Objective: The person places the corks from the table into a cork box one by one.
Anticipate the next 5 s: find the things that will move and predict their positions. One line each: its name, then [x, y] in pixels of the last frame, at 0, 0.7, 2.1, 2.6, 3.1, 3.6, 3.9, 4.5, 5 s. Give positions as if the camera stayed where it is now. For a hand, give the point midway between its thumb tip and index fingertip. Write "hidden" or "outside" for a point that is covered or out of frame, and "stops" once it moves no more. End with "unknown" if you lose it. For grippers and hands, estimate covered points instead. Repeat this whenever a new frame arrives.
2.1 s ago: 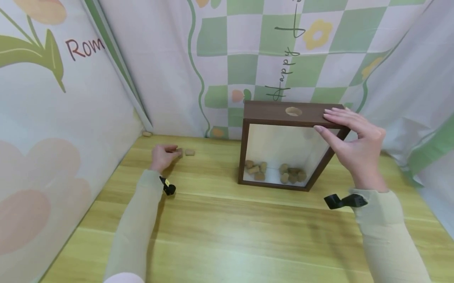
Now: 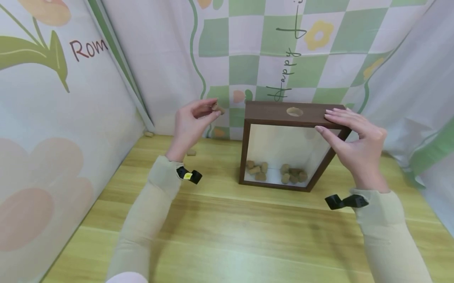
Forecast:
tan wine cork: [219, 109] [267, 95] hidden hidden hidden hidden hidden hidden hidden
left hand: [228, 107] [275, 93] [294, 90] [251, 92] [211, 124] [200, 149] [198, 153] stops

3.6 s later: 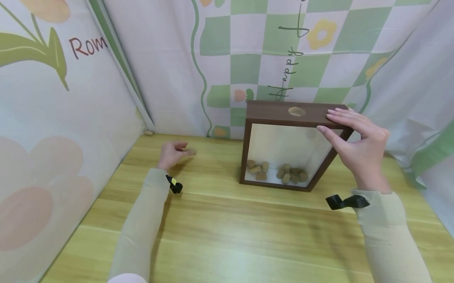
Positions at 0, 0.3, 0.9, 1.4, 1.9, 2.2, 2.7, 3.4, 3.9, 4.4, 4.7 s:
tan wine cork: [192, 152] [191, 152] [192, 154] [194, 153] [197, 141] [202, 134] [209, 114] [245, 104] [286, 100] [300, 106] [283, 153]
left hand: [200, 148] [199, 152] [200, 154] [202, 152] [206, 140] [209, 131] [216, 114] [251, 104] [293, 97] [310, 101] [305, 95]

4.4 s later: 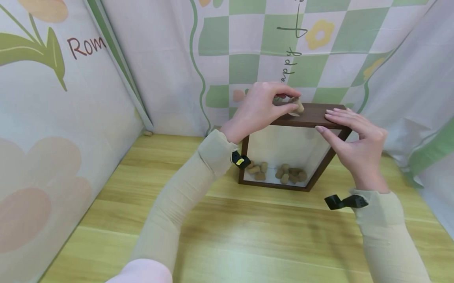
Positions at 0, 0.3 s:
tan wine cork: [299, 106] [281, 153]

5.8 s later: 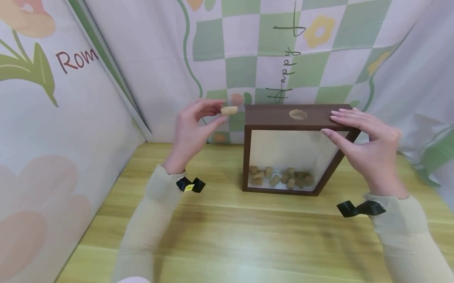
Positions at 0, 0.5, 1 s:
tan wine cork: [229, 110] [281, 104] [297, 108]
left hand: [236, 111] [286, 103] [307, 104]

